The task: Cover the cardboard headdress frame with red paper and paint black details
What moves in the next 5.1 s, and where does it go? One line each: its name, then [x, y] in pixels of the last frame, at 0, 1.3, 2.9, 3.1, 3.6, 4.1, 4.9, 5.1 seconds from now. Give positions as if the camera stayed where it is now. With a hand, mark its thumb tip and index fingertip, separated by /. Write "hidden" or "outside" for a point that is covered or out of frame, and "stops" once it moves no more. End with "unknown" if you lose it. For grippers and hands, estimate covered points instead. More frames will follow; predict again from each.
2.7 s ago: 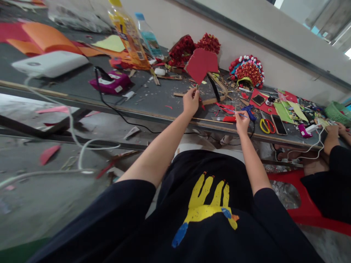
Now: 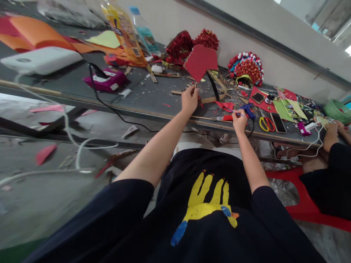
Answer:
thin wooden skewer: [222, 115] [210, 118] [204, 118] stops
thin blue paintbrush: hidden hidden hidden hidden [235, 91] [237, 89] [241, 94] [241, 95]
right hand: [234, 113]/[235, 114] [230, 115]/[230, 114] [241, 95]/[243, 93] [239, 96]/[240, 93] [232, 96]/[231, 90] [233, 93]/[231, 93] [237, 92]/[239, 98] [238, 95]/[240, 99]

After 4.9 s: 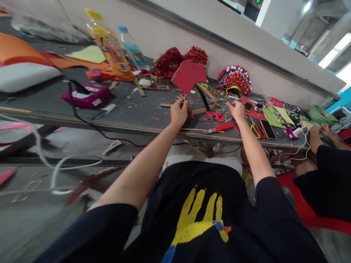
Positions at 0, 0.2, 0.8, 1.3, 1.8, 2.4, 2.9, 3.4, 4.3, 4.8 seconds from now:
cardboard headdress frame with red panel: [191, 85] [191, 86] [191, 85] [191, 84] [191, 85] [190, 85] [187, 83] [183, 82] [189, 90] [189, 90]
thin blue paintbrush: [231, 104] [231, 105] [227, 105] [229, 105] [232, 101] [221, 103] [237, 102] [245, 113] [245, 118] [246, 119]
left hand: [186, 100]/[188, 100] [187, 100]/[188, 100] [187, 99]/[188, 100] [187, 99]/[188, 100] [187, 99]/[188, 99] [187, 99]/[188, 99] [183, 97]/[184, 97] [181, 100]/[178, 96] unknown
right hand: [227, 102]/[229, 108] [228, 105]/[230, 109] [225, 108]/[223, 107] [227, 108]/[225, 107] [225, 103]/[228, 104] [214, 104]/[216, 106] [231, 102]/[233, 105] [246, 111]/[244, 113] [244, 114]/[241, 116] [243, 115]/[241, 116]

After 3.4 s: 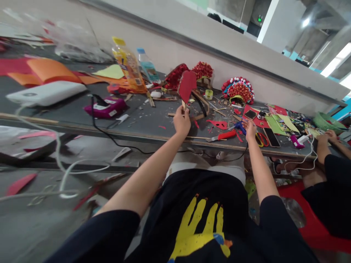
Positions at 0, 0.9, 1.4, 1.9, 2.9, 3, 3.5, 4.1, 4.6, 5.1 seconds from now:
cardboard headdress frame with red panel: [190, 94] [195, 101] stops
small white paper scrap: [123, 118] [123, 118] [123, 118] [123, 118] [160, 114] [183, 119] [205, 125] stops

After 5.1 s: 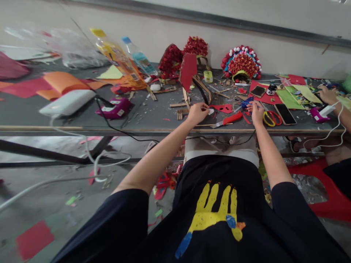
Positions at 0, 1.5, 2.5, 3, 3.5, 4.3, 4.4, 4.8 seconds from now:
left hand: [208, 111]/[209, 110] [214, 114]/[217, 113] [216, 112]/[216, 113] [213, 107]/[213, 109] [211, 110]/[214, 110] [215, 111]/[215, 109] stops

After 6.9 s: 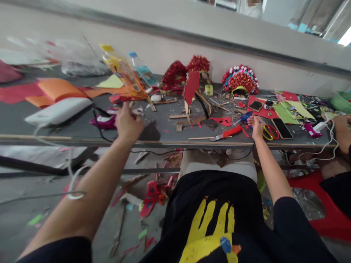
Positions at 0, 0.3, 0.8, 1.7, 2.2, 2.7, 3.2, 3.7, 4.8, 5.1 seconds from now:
thin blue paintbrush: [256, 120] [256, 119] [256, 121] [252, 125] [251, 123] [253, 121] [247, 112] [231, 99] [230, 107] [230, 106]
right hand: [255, 114]/[252, 117] [258, 115]/[255, 117] [256, 121]/[254, 121] [250, 123]/[247, 125] [249, 121]/[245, 124] [252, 118]/[254, 121] [246, 108]/[249, 112] [227, 99]/[229, 103] [229, 104]/[231, 107] [229, 104]/[230, 106]

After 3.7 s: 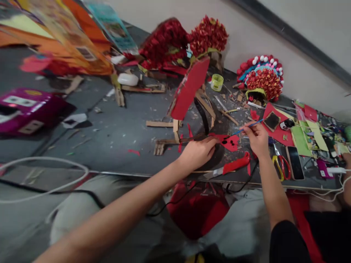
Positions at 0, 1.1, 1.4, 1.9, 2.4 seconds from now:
thin blue paintbrush: [250, 125] [245, 132] stops
left hand: [211, 146]/[218, 142] [212, 139]/[214, 140] [213, 138]/[215, 137] [211, 144]/[216, 141] [209, 143]/[216, 141]
right hand: [244, 126]/[244, 127] [245, 130]/[244, 130] [244, 130]/[243, 130] [242, 131]/[241, 130] [238, 133]/[240, 130]

